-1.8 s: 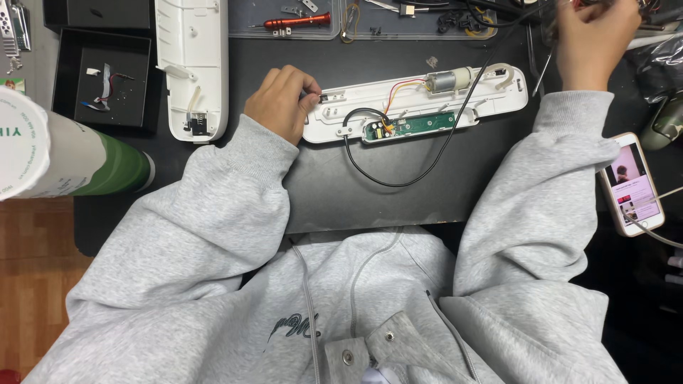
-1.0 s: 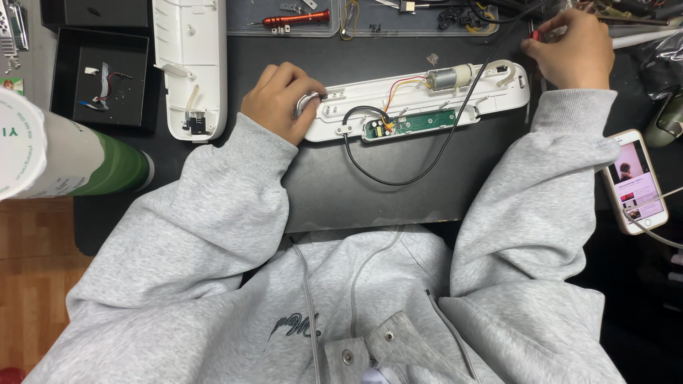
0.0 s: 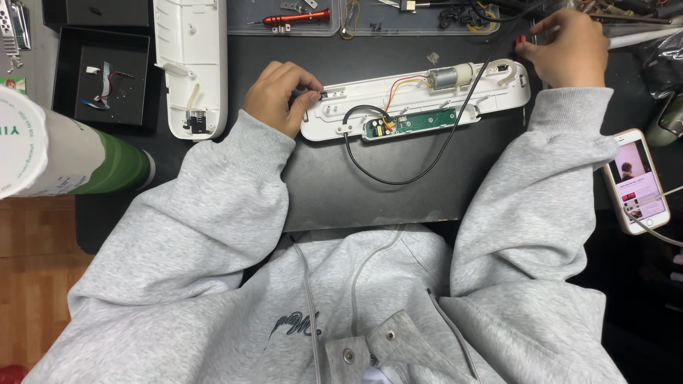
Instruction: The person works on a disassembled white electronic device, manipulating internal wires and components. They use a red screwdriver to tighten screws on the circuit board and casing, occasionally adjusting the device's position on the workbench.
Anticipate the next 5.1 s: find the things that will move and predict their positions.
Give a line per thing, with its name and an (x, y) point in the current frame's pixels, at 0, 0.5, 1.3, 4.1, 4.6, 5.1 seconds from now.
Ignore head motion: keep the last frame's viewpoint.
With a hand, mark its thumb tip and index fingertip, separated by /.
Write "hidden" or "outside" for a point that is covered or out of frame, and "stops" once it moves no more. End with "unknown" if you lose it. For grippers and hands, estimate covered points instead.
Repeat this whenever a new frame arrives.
screwdriver with translucent red handle: (522, 49) (515, 45) (513, 43) (493, 56) stops
small white plate with two holes: (290, 6) (290, 6) (290, 6) (290, 6) (290, 6) (310, 38)
left hand: (313, 92)/(317, 94) (314, 93)/(318, 95) (320, 100)/(323, 100) (312, 106)/(315, 106) stops
right hand: (518, 48)/(533, 36) (509, 47)/(523, 38) (508, 47)/(523, 36) (311, 19)/(320, 28) unknown

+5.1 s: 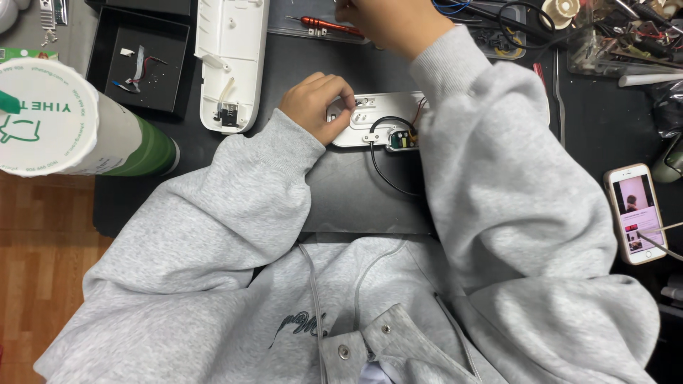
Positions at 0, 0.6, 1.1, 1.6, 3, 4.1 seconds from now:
white device base with circuit board and motor: (397, 117) (397, 117) (397, 117) (397, 117) (432, 123) (435, 125)
small white plate with two holes: (342, 42) (358, 76) (359, 78) (357, 81) (360, 81) hidden
right hand: (354, 19)/(352, 31) (378, 67)/(368, 72) (380, 63)/(380, 74) (366, 70)/(363, 69) (377, 100)/(383, 67) (389, 68)/(386, 66)

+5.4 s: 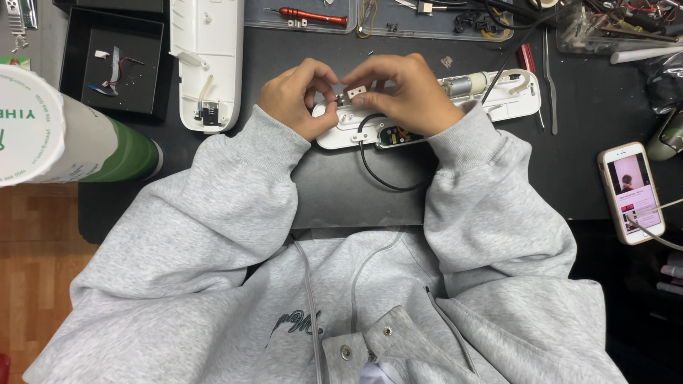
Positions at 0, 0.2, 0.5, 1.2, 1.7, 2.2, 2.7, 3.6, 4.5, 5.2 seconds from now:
left hand: (329, 105)/(331, 84) (330, 104)/(331, 84) (332, 104)/(331, 87) (349, 105)/(333, 96) (347, 108)/(343, 93) (342, 103)/(337, 100) (335, 103)/(333, 106) (338, 102)/(340, 102) (338, 99)/(336, 105) (342, 103)/(341, 106)
right hand: (348, 102)/(346, 86) (350, 103)/(346, 91) (345, 106)/(345, 94) (343, 106)/(348, 98) (345, 104)/(349, 98) (347, 104)/(350, 97) (349, 106)/(348, 99) (353, 99)/(351, 93) (369, 98)/(365, 100) (377, 97)/(366, 101)

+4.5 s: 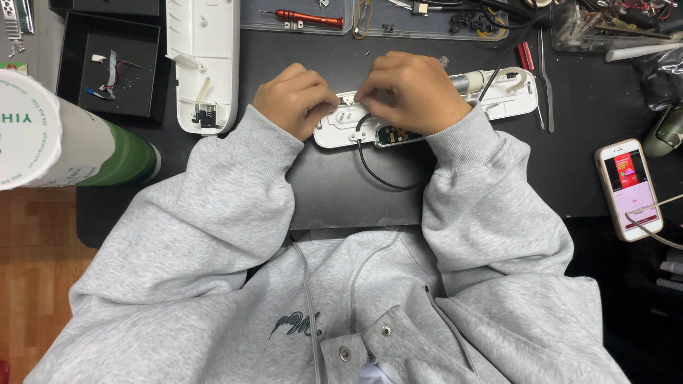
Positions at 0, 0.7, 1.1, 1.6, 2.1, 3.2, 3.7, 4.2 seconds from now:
right hand: (366, 99)/(362, 101) (374, 97)/(363, 101) (415, 165)/(404, 171) (547, 238)/(534, 240) (646, 217)/(644, 190) (653, 200)/(641, 176) unknown

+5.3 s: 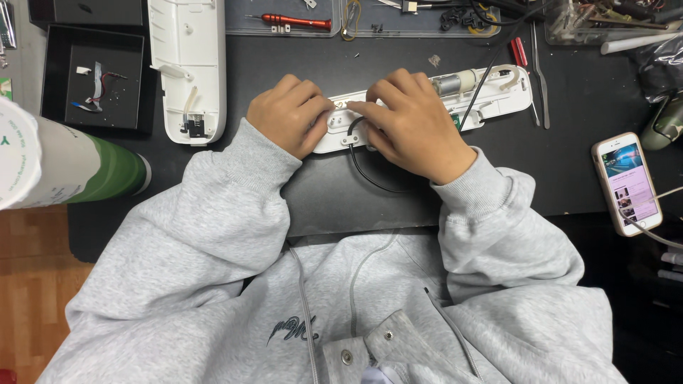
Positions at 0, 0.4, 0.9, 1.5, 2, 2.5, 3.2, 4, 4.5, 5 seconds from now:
right hand: (361, 121)/(353, 107) (356, 120)/(346, 108) (353, 121)/(342, 106) stops

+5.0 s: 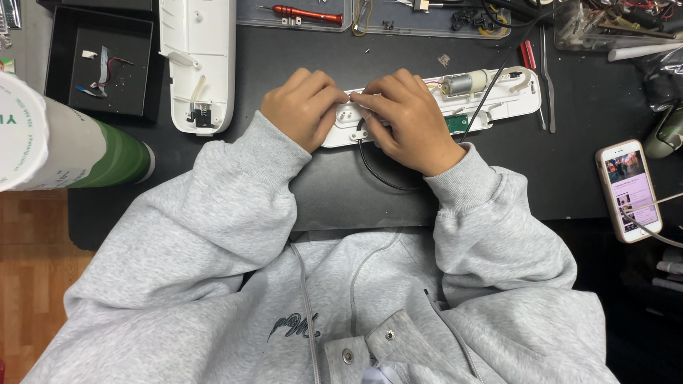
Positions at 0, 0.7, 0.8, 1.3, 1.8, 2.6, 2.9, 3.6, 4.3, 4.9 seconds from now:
left hand: (335, 98)/(342, 100) (334, 101)/(339, 102) (331, 102)/(339, 102) (331, 107)/(343, 96) (327, 107)/(343, 99) (325, 113)/(340, 101) stops
right hand: (363, 108)/(352, 98) (359, 109)/(353, 98) (358, 107)/(357, 99) (364, 111)/(359, 95) (584, 122)/(578, 105) (645, 191)/(635, 169) (643, 191)/(640, 169) (638, 189)/(634, 165) (658, 191)/(656, 161) (666, 193)/(662, 164)

